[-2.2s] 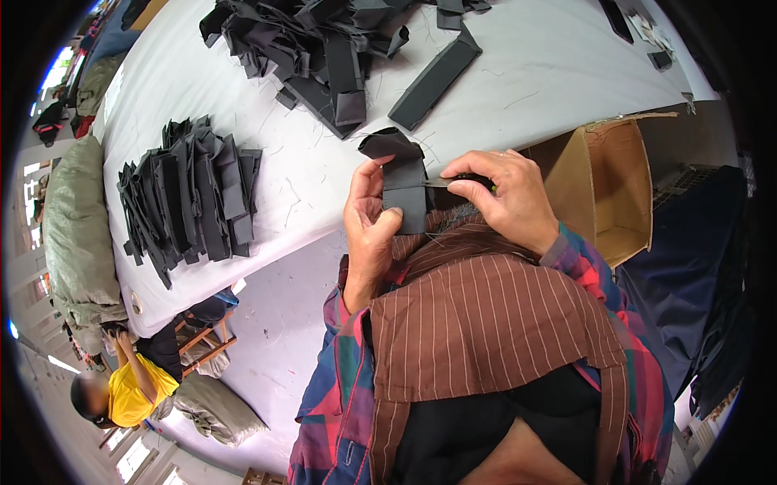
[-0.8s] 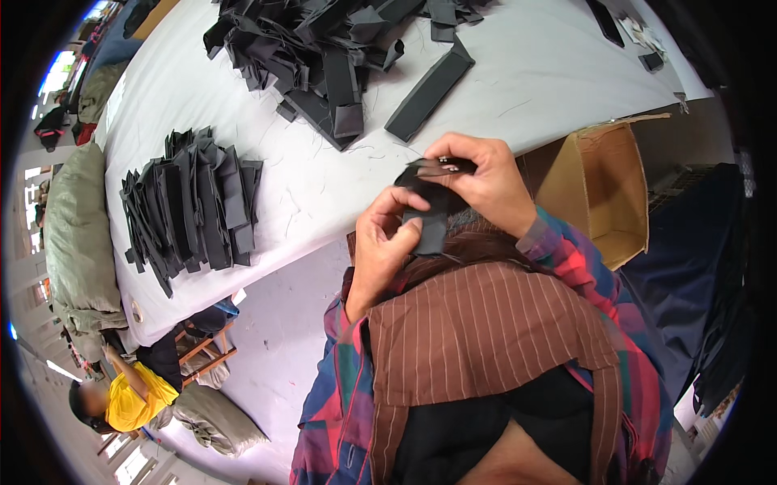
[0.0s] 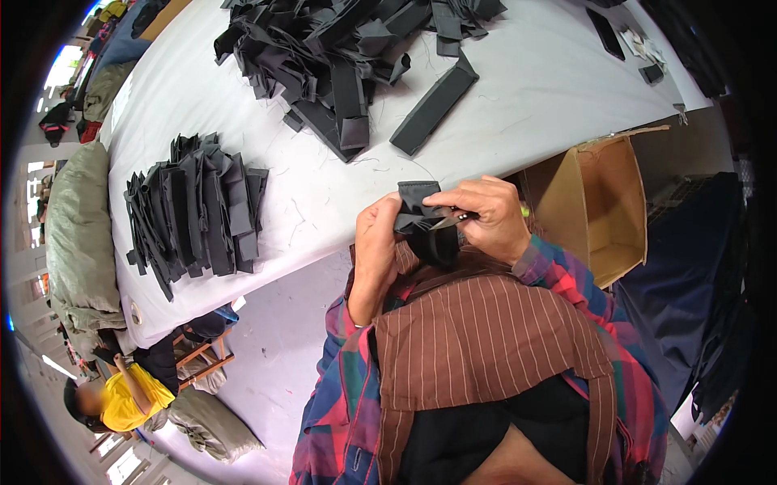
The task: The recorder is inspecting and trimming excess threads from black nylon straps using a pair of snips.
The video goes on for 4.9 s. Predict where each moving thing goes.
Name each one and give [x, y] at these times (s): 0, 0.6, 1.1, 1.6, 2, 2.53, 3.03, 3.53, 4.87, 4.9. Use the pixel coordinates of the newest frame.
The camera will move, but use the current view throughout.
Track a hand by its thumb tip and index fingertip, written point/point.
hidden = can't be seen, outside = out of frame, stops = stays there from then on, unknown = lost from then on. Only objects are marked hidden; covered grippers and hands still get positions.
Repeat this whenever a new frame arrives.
thread snips with neon green cord: [454, 218] [453, 197] [458, 207] [494, 180] [463, 203] [431, 222] [444, 222] [435, 243] [424, 214] [424, 215]
black nylon strap: [424, 221] [423, 233] [427, 239] [428, 256] [400, 199] [402, 199] [404, 203] [398, 198] [416, 211] [416, 211]
left hand: [396, 195]/[417, 201] [411, 208]/[420, 207] [419, 213]/[427, 216] [415, 238]/[421, 221] [401, 229]/[390, 220] [408, 232]/[374, 203] [407, 232]/[365, 199] [392, 228]/[397, 208] [422, 234]/[421, 221] [422, 233]/[421, 221]
right hand: [450, 208]/[431, 199] [461, 205]/[451, 184] [466, 210]/[457, 197] [477, 194]/[472, 178] [456, 214]/[451, 200] [429, 229]/[430, 217] [420, 237]/[418, 231] [440, 245]/[428, 235] [428, 216]/[429, 206] [429, 217]/[429, 207]

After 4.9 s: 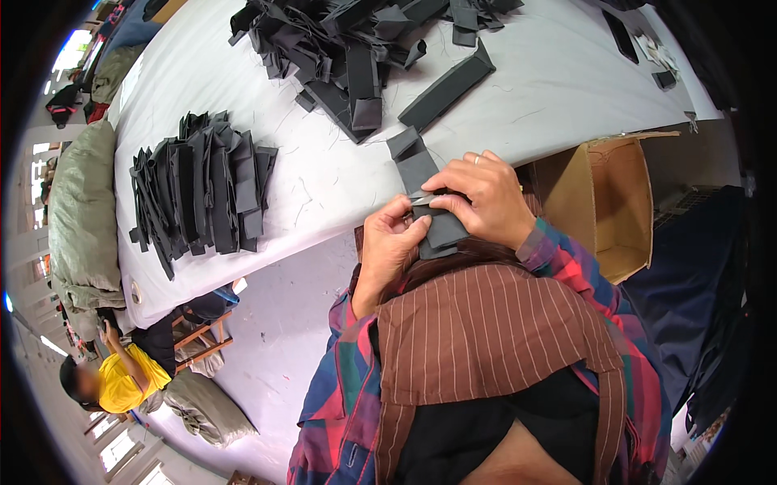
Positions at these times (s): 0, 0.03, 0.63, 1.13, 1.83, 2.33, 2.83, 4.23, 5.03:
thread snips with neon green cord: [435, 196] [435, 198] [461, 181] [467, 154] [461, 165] [456, 171] [445, 172] [427, 176] [419, 174]
black nylon strap: [426, 194] [426, 194] [433, 182] [442, 175] [395, 169] [405, 165] [405, 166] [400, 156] [396, 157]
left hand: [431, 217]/[431, 204] [432, 217]/[432, 204] [427, 197]/[425, 210] [349, 186]/[368, 176] [397, 151]/[376, 140] [397, 145]/[387, 140] [396, 145]/[386, 140] [397, 146]/[388, 141] [387, 148]/[381, 144]
right hand: [439, 199]/[440, 189] [439, 200]/[440, 190] [441, 189]/[435, 163] [454, 174]/[442, 154] [450, 174]/[448, 154] [452, 175]/[452, 168] [449, 176]/[448, 170] [431, 180]/[434, 176] [429, 176]/[431, 172]

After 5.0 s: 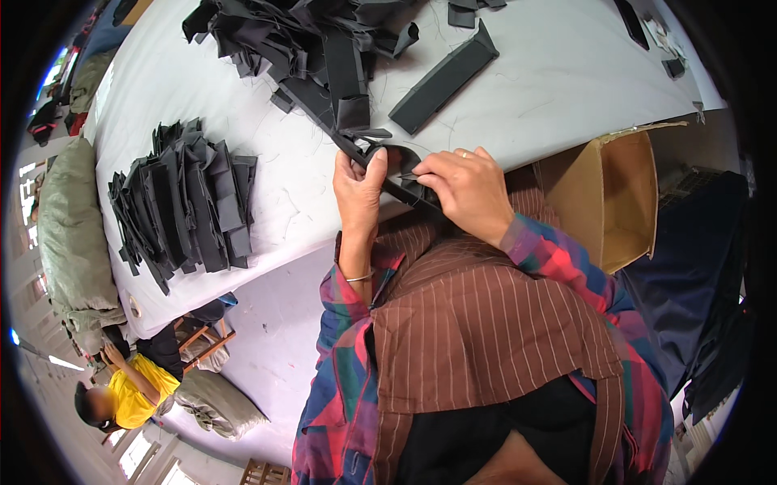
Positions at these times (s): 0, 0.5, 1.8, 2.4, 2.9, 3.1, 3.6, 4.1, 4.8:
thread snips with neon green cord: [415, 177] [496, 167] [593, 141] [686, 50] [510, 91] [517, 97] [529, 95] [412, 74] [395, 91]
black nylon strap: [388, 167] [413, 177] [513, 144] [664, 29] stops
black nylon strap: hidden hidden hidden hidden hidden hidden [358, 59] [356, 134] [351, 107]
left hand: [378, 149]/[371, 142] [418, 165]/[397, 145] [425, 174]/[422, 138] [429, 171]/[432, 160] [351, 116]/[354, 102] [318, 37]/[322, 20] [360, 71]/[367, 64] [351, 173]/[374, 173] [360, 167]/[381, 165]
right hand: [426, 179]/[428, 175] [475, 175]/[477, 158] [577, 142]/[569, 143] [681, 41]/[669, 37] [509, 98]/[507, 88] [515, 101]/[514, 92] [517, 93]/[514, 84] [416, 87]/[404, 56] [358, 48]/[360, 48]

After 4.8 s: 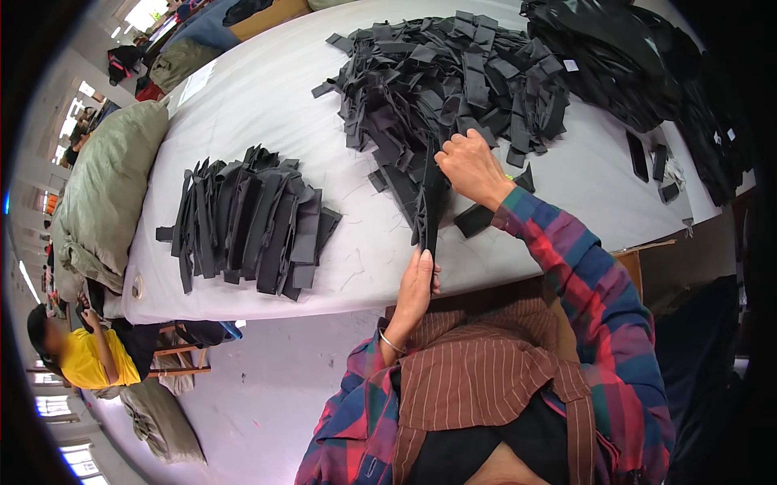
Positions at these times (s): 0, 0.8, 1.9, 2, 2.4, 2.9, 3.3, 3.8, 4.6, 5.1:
thread snips with neon green cord: [474, 203] [460, 214] [491, 221] [492, 222] [494, 224] [486, 228] [480, 230] [477, 280] [501, 267] [485, 271]
black nylon strap: [430, 206] [425, 242] [454, 255] [455, 256] [458, 258] [458, 254] [463, 263] [441, 258] [435, 259] [443, 260]
left hand: [424, 252]/[436, 256] [400, 246]/[439, 246] [425, 257]/[465, 264] unknown
right hand: [448, 164]/[448, 164] [460, 223]/[460, 208] [491, 227]/[495, 211] [492, 228]/[497, 213] [492, 229]/[497, 214] [487, 231]/[490, 221] [480, 234]/[484, 227] [477, 282]/[479, 271] [493, 271]/[493, 254] [483, 277]/[483, 265]

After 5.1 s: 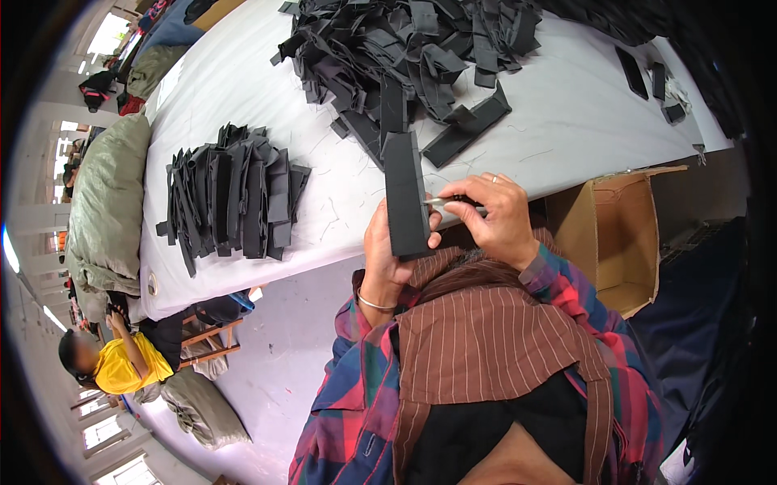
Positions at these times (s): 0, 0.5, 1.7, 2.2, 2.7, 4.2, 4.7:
thread snips with neon green cord: [452, 200] [471, 148] [445, 196] [476, 161] [469, 168] [513, 137] [505, 137]
black nylon strap: [406, 194] [441, 205] [427, 209] [437, 202] [407, 203] [452, 139] [445, 140]
left hand: [386, 193]/[415, 191] [425, 205]/[444, 201] [415, 196]/[427, 198] [421, 218]/[420, 204] [411, 222]/[407, 207] outside outside
right hand: [451, 207]/[448, 194] [447, 164]/[442, 132] [438, 190]/[439, 182] [447, 176]/[442, 173] [459, 178]/[454, 160] [486, 130]/[492, 139] [475, 134]/[481, 138]

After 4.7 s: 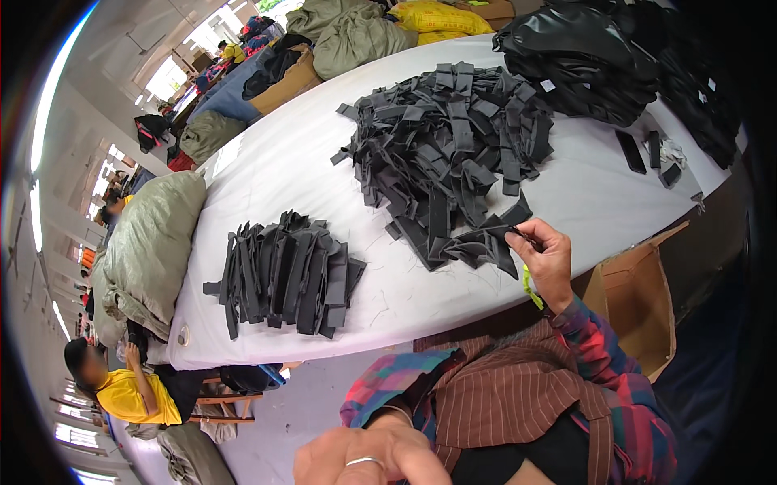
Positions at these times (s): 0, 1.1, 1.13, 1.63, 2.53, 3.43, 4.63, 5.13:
thread snips with neon green cord: [527, 238] [493, 274] [497, 272] [515, 283] [508, 288] [504, 291] [500, 271] [485, 278]
black nylon strap: [483, 244] [481, 292] [483, 293] [459, 281] [453, 282] [460, 283] [474, 321] [479, 327]
left hand: outside [484, 294]/[478, 274] [485, 297]/[480, 277] [449, 283]/[452, 274] [444, 281]/[448, 275] [450, 283]/[455, 279] [463, 284]/[471, 277] [472, 290]/[481, 283]
right hand: [505, 237]/[509, 240] [489, 275]/[490, 267] [488, 275]/[489, 268] [506, 287]/[507, 269] [506, 287]/[501, 287] [501, 294]/[504, 287] [499, 276]/[495, 264] [490, 283]/[490, 272]

